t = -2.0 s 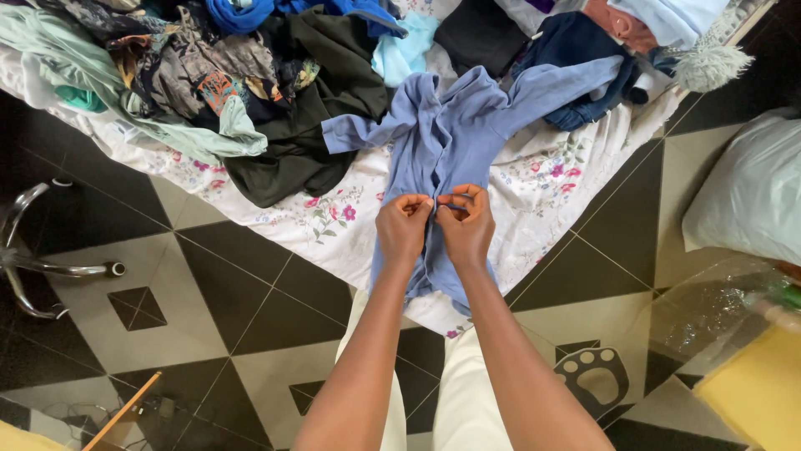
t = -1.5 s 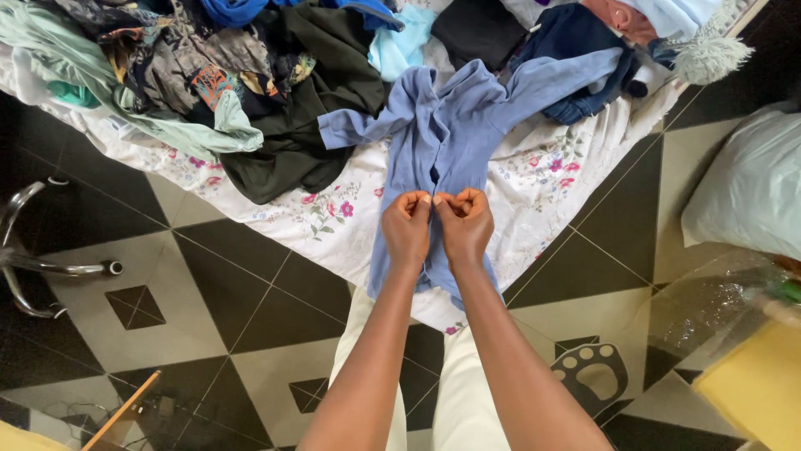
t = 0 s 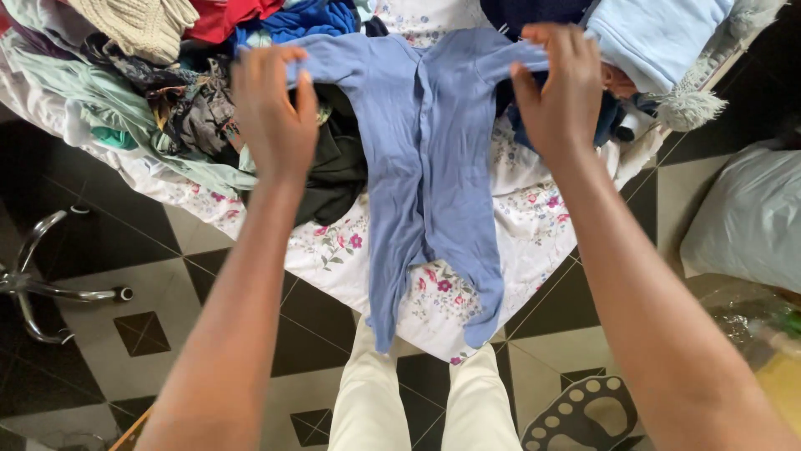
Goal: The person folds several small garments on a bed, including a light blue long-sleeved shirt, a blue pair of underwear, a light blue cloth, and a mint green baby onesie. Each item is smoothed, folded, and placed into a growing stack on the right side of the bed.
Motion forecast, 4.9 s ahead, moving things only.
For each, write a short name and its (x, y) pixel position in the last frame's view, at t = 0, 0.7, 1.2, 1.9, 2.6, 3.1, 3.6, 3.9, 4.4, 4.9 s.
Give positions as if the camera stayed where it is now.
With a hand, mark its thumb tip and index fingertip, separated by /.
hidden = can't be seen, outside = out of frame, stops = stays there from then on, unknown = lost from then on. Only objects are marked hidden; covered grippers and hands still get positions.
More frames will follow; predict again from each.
periwinkle blue footed baby onesie: (428, 163) (423, 171) (421, 165) (427, 162) (463, 180) (425, 154) (424, 146) (427, 144) (432, 145) (427, 164)
left hand: (305, 79)/(299, 64) (459, 294)/(460, 295) (474, 314)/(459, 307) (383, 278)/(362, 268) (479, 125)/(478, 121) (524, 96)/(503, 74) (521, 105)/(521, 54) (525, 122)/(510, 78) (537, 96)/(527, 81) (398, 14)/(411, 7)
right hand: (523, 74)/(535, 48) (487, 320)/(488, 322) (483, 323)/(492, 322) (479, 257)/(502, 251) (597, 67)/(605, 71) (573, 118)/(586, 107) (550, 132)/(558, 110) (581, 120)/(592, 107) (544, 124)/(568, 76) (476, 308)/(495, 297)

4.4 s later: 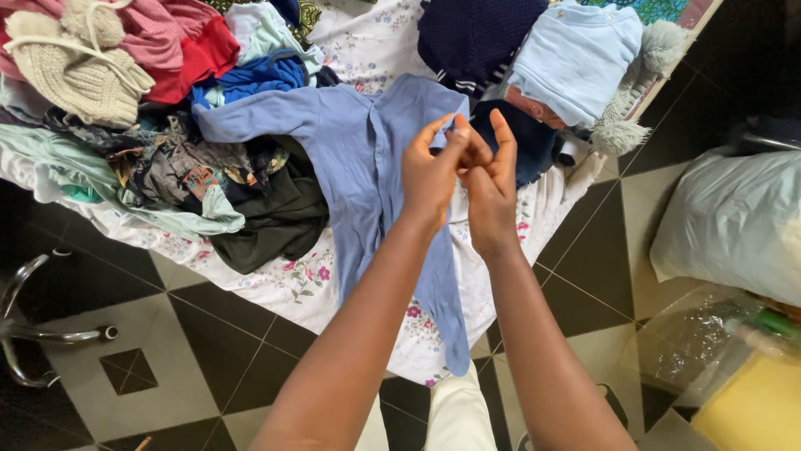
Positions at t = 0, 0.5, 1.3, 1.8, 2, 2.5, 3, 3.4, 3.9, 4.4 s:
periwinkle blue footed baby onesie: (376, 188) (380, 202) (339, 198) (330, 199) (331, 195) (334, 197) (340, 195) (336, 192) (323, 164) (336, 184)
left hand: (468, 136)/(459, 121) (327, 74)/(340, 65) (182, 106)/(180, 106) (214, 137)/(201, 126) (231, 147)/(217, 128) (225, 139)/(205, 126) (226, 132)/(217, 112) (222, 130)/(209, 104) (245, 176)/(239, 159) (221, 150)/(204, 144)
right hand: (474, 163)/(491, 118) (446, 332)/(465, 319) (338, 357)/(347, 326) (348, 207)/(361, 195) (333, 125)/(348, 89) (332, 115)/(343, 99) (364, 104)/(363, 95) (356, 59)/(367, 36) (265, 156)/(274, 161) (253, 168)/(275, 172)

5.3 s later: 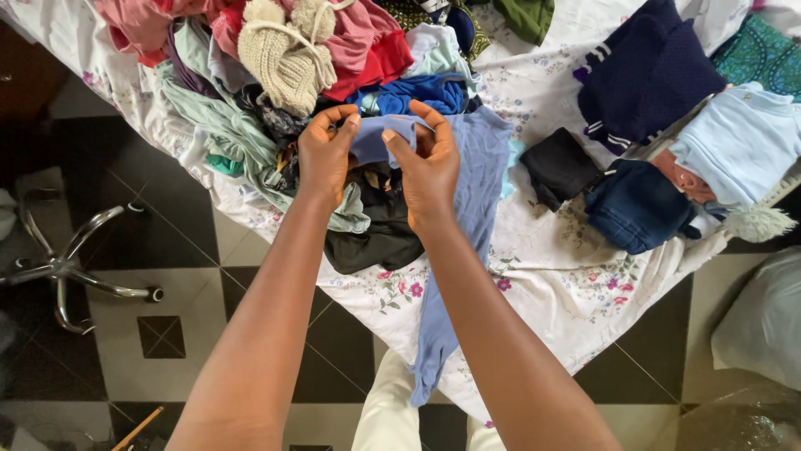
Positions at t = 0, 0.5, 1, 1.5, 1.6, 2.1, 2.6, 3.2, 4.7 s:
periwinkle blue footed baby onesie: (476, 200) (463, 220) (468, 229) (463, 231) (458, 231) (462, 232) (471, 216) (460, 271) (525, 293)
left hand: (356, 115)/(356, 110) (371, 136)/(359, 103) (435, 109)/(441, 108) (460, 154)/(465, 134) (460, 167)/(469, 142) (460, 156)/(450, 108) (477, 125)/(485, 78) (430, 268)/(429, 253) (488, 267)/(486, 256)
right hand: (386, 134)/(412, 103) (476, 116)/(490, 111) (560, 116)/(495, 125) (487, 196)/(481, 193) (470, 209)/(471, 211) (486, 148)/(515, 132) (528, 124)/(536, 109) (496, 294)/(490, 293) (582, 365)/(584, 338)

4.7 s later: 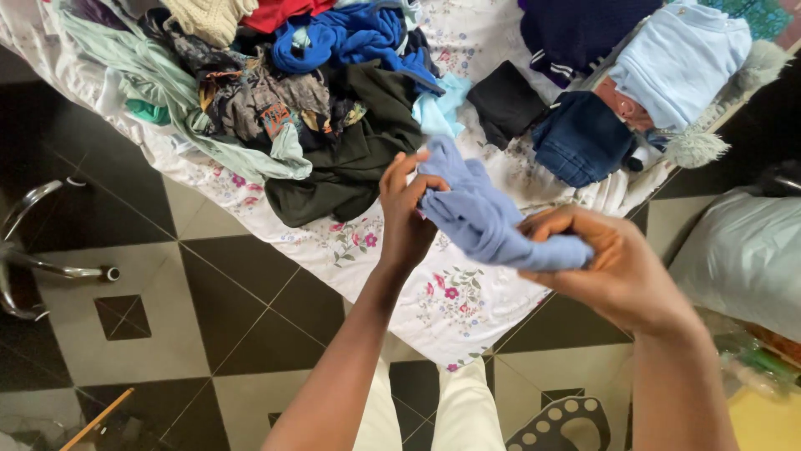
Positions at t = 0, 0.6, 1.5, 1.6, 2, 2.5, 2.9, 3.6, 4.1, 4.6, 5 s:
periwinkle blue footed baby onesie: (478, 215) (451, 223) (456, 199) (455, 198) (484, 201) (632, 161) (699, 57) (682, 42) (688, 41) (692, 52) (692, 52)
left hand: (446, 200)/(442, 187) (422, 287)/(446, 245) (417, 182)/(407, 186) (436, 193)/(415, 194) (462, 192)/(467, 192) (603, 125)/(581, 146) (695, 13)/(665, 15) (656, 67)/(669, 8) (658, 73)/(668, 15) (522, 146)/(514, 98) (336, 57)/(337, 54)
right hand: (530, 273)/(531, 246) (466, 284)/(467, 266) (491, 177)/(500, 183) (482, 190)/(492, 204) (498, 212)/(495, 198) (659, 162)/(641, 147) (735, 46)/(729, 44) (665, 62)/(704, 30) (671, 70)/(705, 28) (593, 149)/(622, 117) (471, 178)/(483, 151)

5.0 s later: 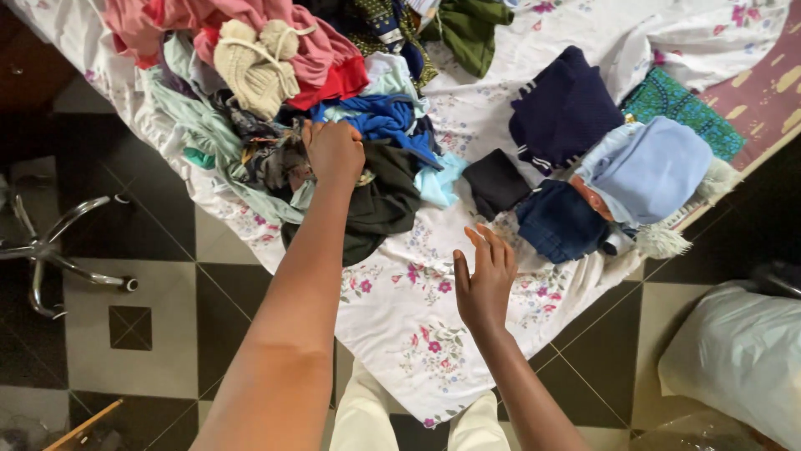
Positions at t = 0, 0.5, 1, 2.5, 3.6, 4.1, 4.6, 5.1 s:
royal blue long-sleeved baby top: (376, 121) (382, 189) (412, 245) (437, 269) (465, 279) (444, 284) (452, 276) (463, 321)
left hand: (355, 142)/(357, 139) (391, 258)/(395, 255) (343, 197)/(363, 190) (334, 279)/(333, 281) (423, 267)/(411, 261) (363, 256)/(375, 255) (489, 314)/(494, 312) (422, 254)/(423, 257)
right hand: (455, 253)/(467, 232) (404, 187)/(407, 187) (470, 262)/(463, 252) (479, 355)/(483, 354) (433, 262)/(428, 259) (515, 283)/(505, 274) (486, 273)/(459, 265) (483, 248)/(428, 243)

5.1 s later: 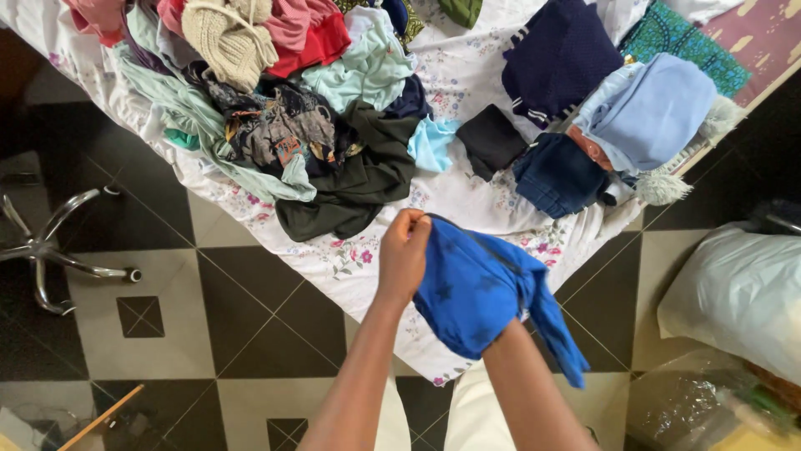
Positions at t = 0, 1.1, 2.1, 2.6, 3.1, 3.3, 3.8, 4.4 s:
royal blue long-sleeved baby top: (473, 286) (441, 230) (452, 228) (493, 295) (516, 417) outside outside outside
left hand: (427, 219)/(428, 223) (422, 242)/(419, 204) (439, 233)/(447, 220) (484, 304)/(488, 285) outside/(530, 410) outside/(519, 437) outside outside
right hand: (492, 208)/(433, 207) (449, 237)/(450, 235) (487, 230)/(491, 232) (559, 300)/(534, 292) (574, 370)/(546, 355) outside outside outside

